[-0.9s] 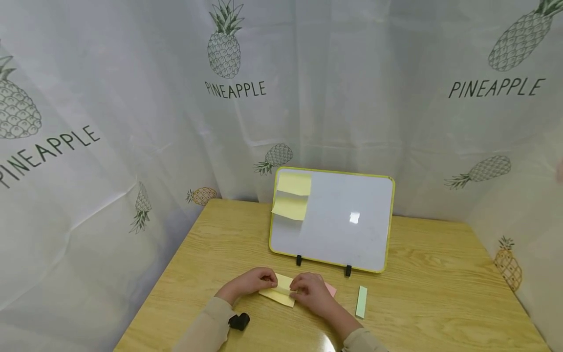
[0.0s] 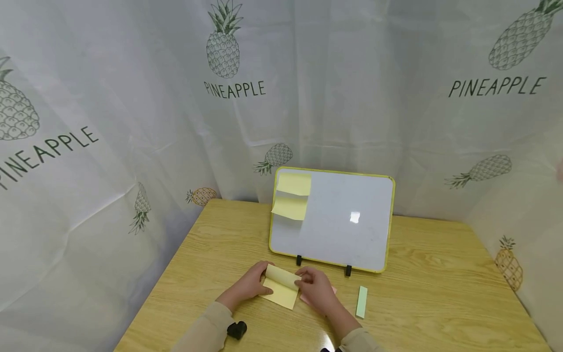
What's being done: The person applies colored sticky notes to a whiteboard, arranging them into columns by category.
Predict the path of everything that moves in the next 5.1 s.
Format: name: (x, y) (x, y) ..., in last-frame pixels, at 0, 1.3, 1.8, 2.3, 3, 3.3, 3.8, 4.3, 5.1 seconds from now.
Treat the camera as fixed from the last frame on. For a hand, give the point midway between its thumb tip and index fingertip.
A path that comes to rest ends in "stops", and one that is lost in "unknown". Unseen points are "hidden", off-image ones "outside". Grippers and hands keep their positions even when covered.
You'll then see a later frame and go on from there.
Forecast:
yellow sticky note: (282, 277) (291, 270) (293, 269) (296, 264) (294, 256) (292, 252) (290, 247) (289, 245) (287, 235)
left hand: (275, 284) (275, 280) (277, 290) (277, 288) (275, 264) (278, 254) (277, 243) (279, 241) (275, 232)
right hand: (296, 284) (307, 274) (309, 272) (313, 271) (311, 266) (309, 263) (307, 261) (303, 250) (301, 239)

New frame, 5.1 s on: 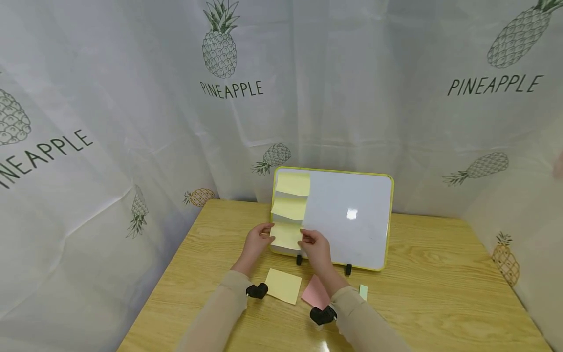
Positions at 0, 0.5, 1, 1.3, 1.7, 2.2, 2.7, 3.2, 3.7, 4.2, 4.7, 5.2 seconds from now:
left hand: (275, 233) (275, 232) (277, 232) (277, 232) (281, 232) (288, 233) (296, 234) (304, 234) (311, 243) (313, 274) (317, 300) (316, 300)
right hand: (301, 239) (301, 238) (301, 238) (306, 242) (315, 255) (320, 269) (334, 285) (343, 295) (343, 299) (337, 305) (329, 310) (328, 308)

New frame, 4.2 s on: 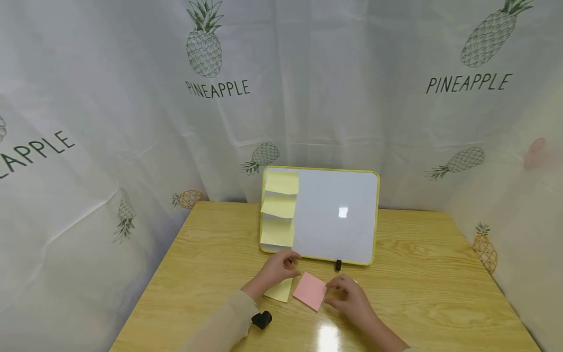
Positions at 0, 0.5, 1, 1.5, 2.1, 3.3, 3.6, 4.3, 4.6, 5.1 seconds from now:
pink sticky note: (311, 290) (311, 290) (311, 290) (310, 289) (310, 289) (313, 277) (313, 274) (315, 271) stops
left hand: (303, 270) (308, 295) (307, 296) (307, 296) (307, 295) (305, 289) (305, 284) (306, 283) (305, 284) (307, 295)
right hand: (327, 300) (320, 305) (319, 303) (318, 303) (318, 304) (324, 281) (326, 277) (329, 273) (331, 272) (333, 272)

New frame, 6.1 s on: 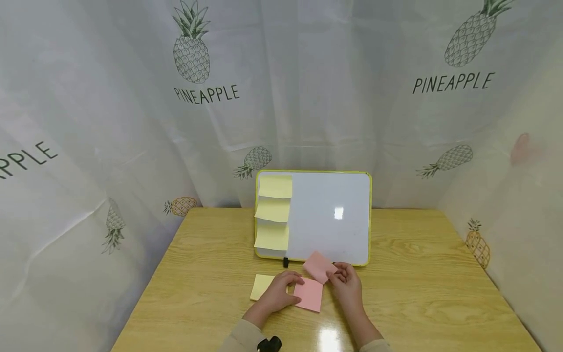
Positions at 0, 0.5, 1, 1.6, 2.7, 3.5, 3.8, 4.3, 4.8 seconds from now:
pink sticky note: (319, 267) (317, 265) (316, 259) (318, 239) (313, 196) (310, 189) stops
left hand: (305, 297) (305, 295) (306, 279) (311, 253) (301, 202) (293, 180) (294, 178) (299, 182) (300, 181)
right hand: (333, 273) (332, 269) (334, 264) (332, 254) (327, 202) (322, 194) stops

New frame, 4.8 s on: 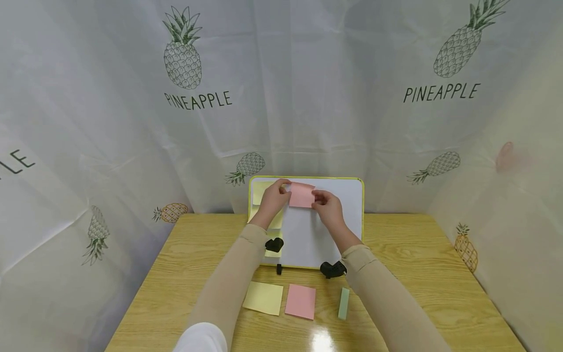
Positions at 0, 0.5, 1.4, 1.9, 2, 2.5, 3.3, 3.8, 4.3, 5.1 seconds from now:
left hand: (293, 187) (293, 186) (301, 186) (301, 187) (302, 187) (309, 188) (325, 202) (320, 232) (312, 269) (298, 314)
right hand: (315, 200) (315, 200) (322, 216) (324, 229) (324, 232) (328, 250) (334, 266) (335, 272) (329, 282) (314, 314)

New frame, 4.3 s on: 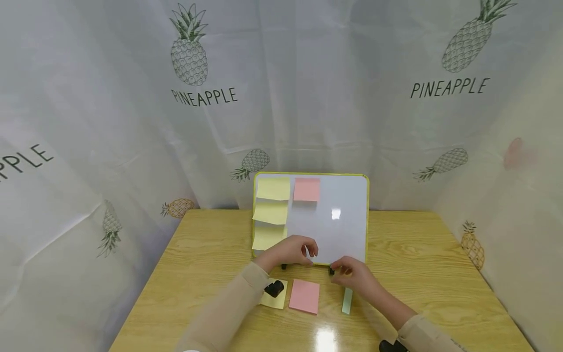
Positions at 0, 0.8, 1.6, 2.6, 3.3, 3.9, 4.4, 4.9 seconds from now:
pink sticky note: (304, 295) (304, 295) (304, 295) (306, 296) (306, 292) (308, 282) (310, 279) (312, 278)
left hand: (317, 265) (303, 308) (303, 311) (303, 306) (304, 302) (301, 299) (303, 293) (304, 292)
right hand: (333, 277) (318, 309) (316, 312) (314, 313) (316, 304) (321, 288) (325, 285) (328, 284)

